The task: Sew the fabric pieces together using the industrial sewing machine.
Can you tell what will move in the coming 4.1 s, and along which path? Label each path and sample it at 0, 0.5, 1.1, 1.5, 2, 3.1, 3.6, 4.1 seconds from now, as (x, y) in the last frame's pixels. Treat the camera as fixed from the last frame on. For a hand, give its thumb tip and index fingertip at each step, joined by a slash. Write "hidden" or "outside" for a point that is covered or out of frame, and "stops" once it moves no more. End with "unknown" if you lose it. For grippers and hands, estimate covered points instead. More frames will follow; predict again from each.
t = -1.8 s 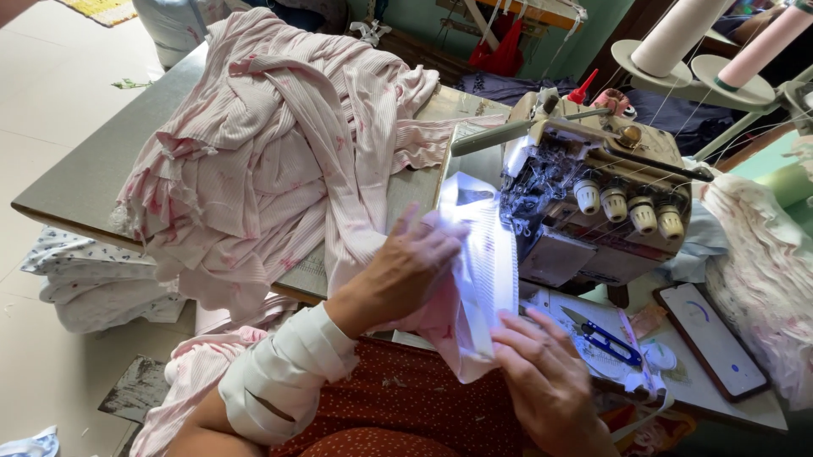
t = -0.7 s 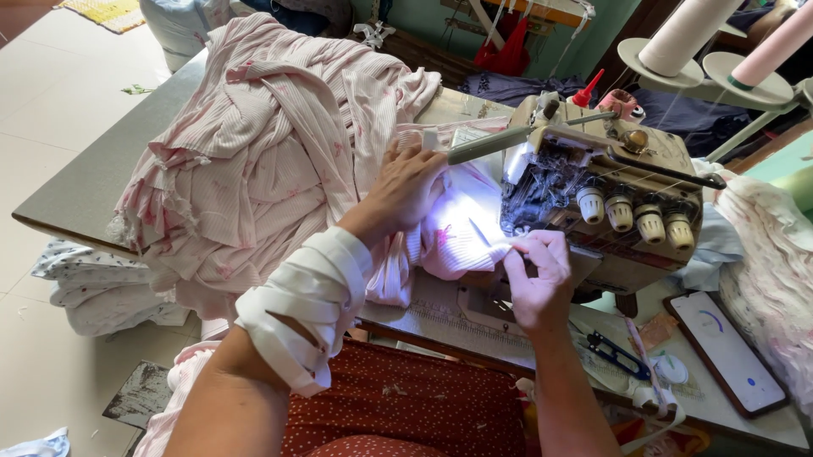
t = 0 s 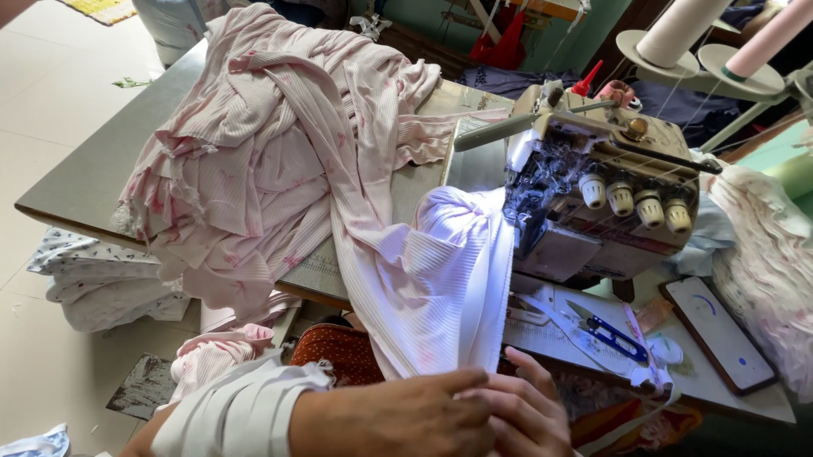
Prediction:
pink ribbed garment with white elastic band: (422, 277) (433, 284) (439, 270) (439, 268) (430, 233) (388, 218) (377, 216) (377, 208)
left hand: outside/(469, 453) (497, 283)/(501, 252) (492, 287)/(496, 247) (491, 289)/(493, 241) (499, 202)/(489, 160) (353, 110)/(377, 78) (488, 213)/(478, 220) (512, 252)/(500, 252)
right hand: (482, 427)/(468, 420) (462, 431)/(474, 435) (496, 401)/(494, 388) (486, 394)/(489, 380) (508, 275)/(508, 263) (481, 298)/(476, 294) (480, 304)/(472, 280) (502, 279)/(519, 250)

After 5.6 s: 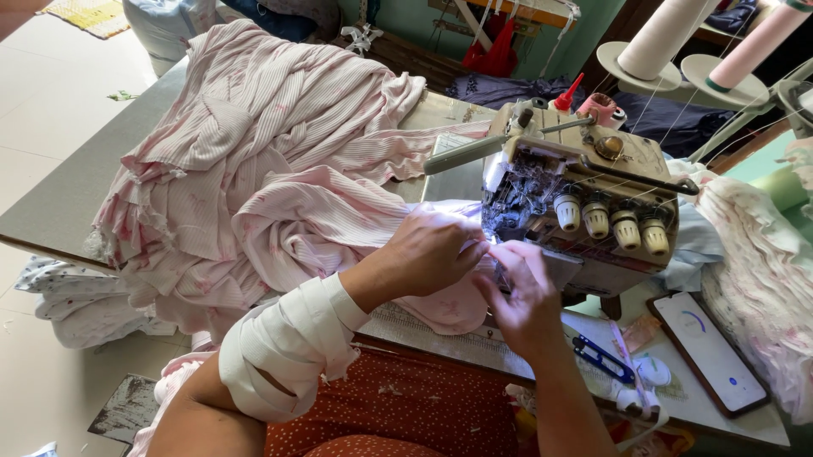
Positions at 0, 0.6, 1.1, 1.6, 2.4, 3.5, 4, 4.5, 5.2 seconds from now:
pink ribbed garment with white elastic band: (353, 235) (353, 231) (358, 238) (355, 237) (357, 226) (378, 221) stops
left hand: (487, 245)/(475, 255) (487, 243)/(479, 251) (498, 242)/(490, 253) (482, 272)/(482, 272) (470, 256)/(486, 249) (476, 264)/(493, 248) stops
right hand: (486, 280)/(491, 255) (520, 305)/(507, 306) (452, 327)/(451, 320) (455, 317)/(459, 315) (582, 344)/(581, 327) (673, 424)/(702, 395) (684, 420)/(709, 391) (716, 390)/(744, 372) (723, 384)/(708, 362)

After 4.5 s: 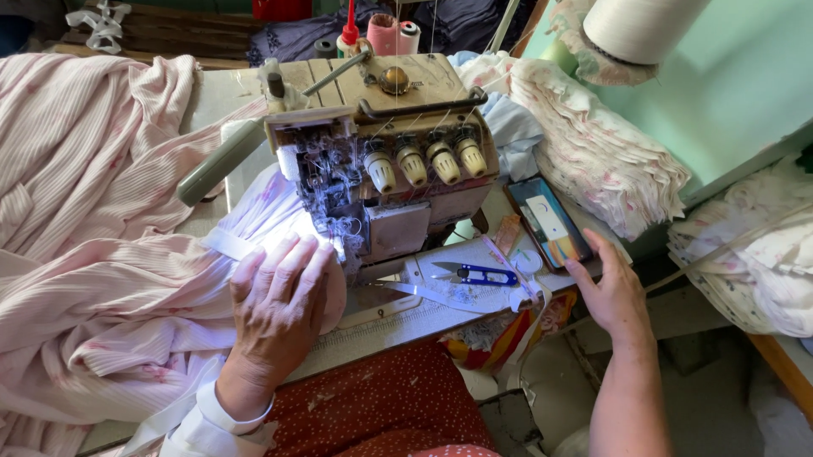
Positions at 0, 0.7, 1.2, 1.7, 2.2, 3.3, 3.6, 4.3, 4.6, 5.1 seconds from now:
right hand: (573, 263)/(587, 234) (577, 252)/(562, 239) (569, 248)/(552, 236) (578, 241)/(564, 229) (584, 244)/(567, 232) (600, 272)/(577, 264) (599, 268)/(581, 257) (566, 220)/(549, 211) (563, 215)/(542, 202) (564, 209)/(547, 197)

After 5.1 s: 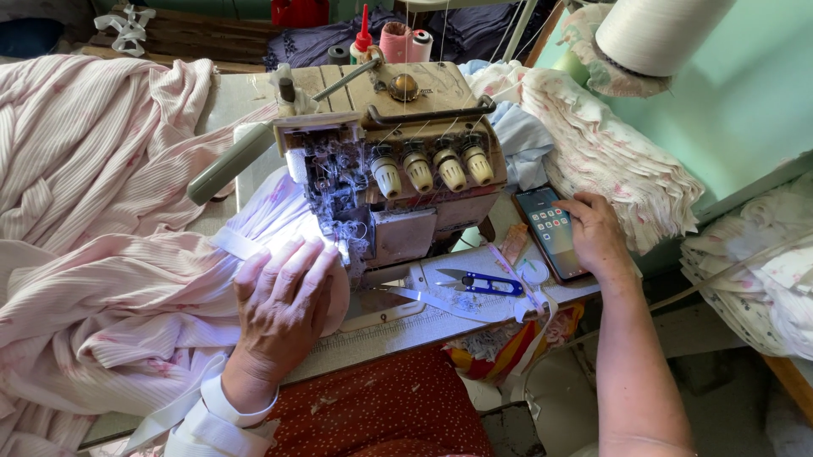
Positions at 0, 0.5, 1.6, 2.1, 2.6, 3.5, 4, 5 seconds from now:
pink ribbed garment with white elastic band: (165, 297) (164, 298) (155, 304) (138, 312) (151, 301) (160, 294) stops
right hand: (573, 216)/(555, 204) (577, 217)/(560, 210) (586, 223)/(576, 210) (589, 225)/(577, 216) (589, 223)/(573, 214) (569, 202)/(554, 192) (565, 199)/(549, 191) (565, 195)/(553, 187)

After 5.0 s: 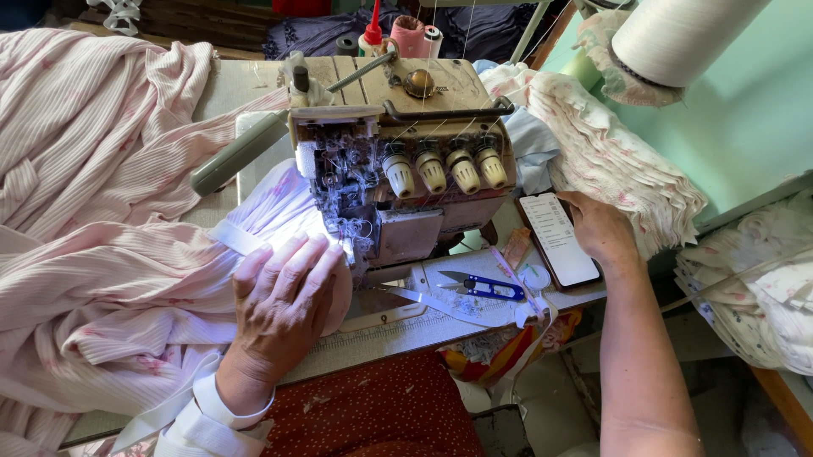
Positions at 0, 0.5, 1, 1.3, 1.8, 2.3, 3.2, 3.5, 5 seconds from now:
right hand: (571, 202)/(558, 193) (580, 223)/(567, 209) (584, 261)/(588, 228) (596, 265)/(588, 229) (591, 264)/(586, 229) (588, 253)/(588, 225) (579, 254)/(587, 225) (573, 256)/(587, 222) (587, 251)/(589, 222)

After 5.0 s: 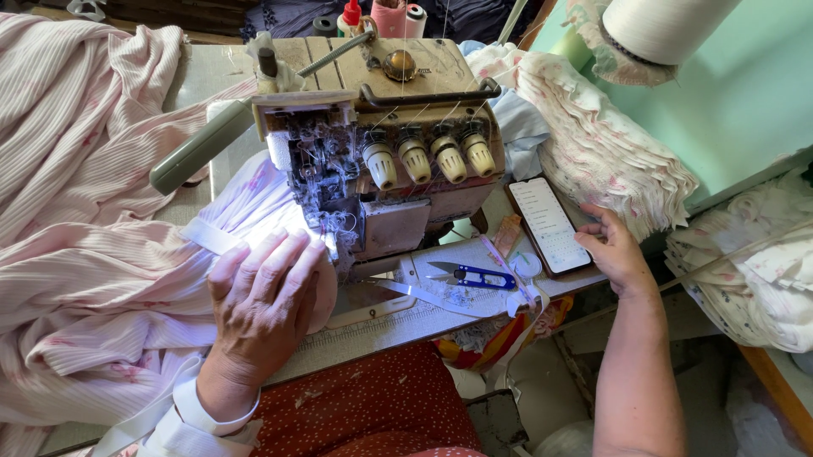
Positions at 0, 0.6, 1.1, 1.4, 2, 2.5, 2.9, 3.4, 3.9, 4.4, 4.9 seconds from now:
right hand: (579, 237)/(581, 208) (569, 243)/(580, 207) (567, 251)/(576, 209) (568, 255)/(575, 210) (546, 244)/(571, 201) (549, 220)/(561, 192) (530, 221)/(552, 185) (525, 240)/(554, 180) stops

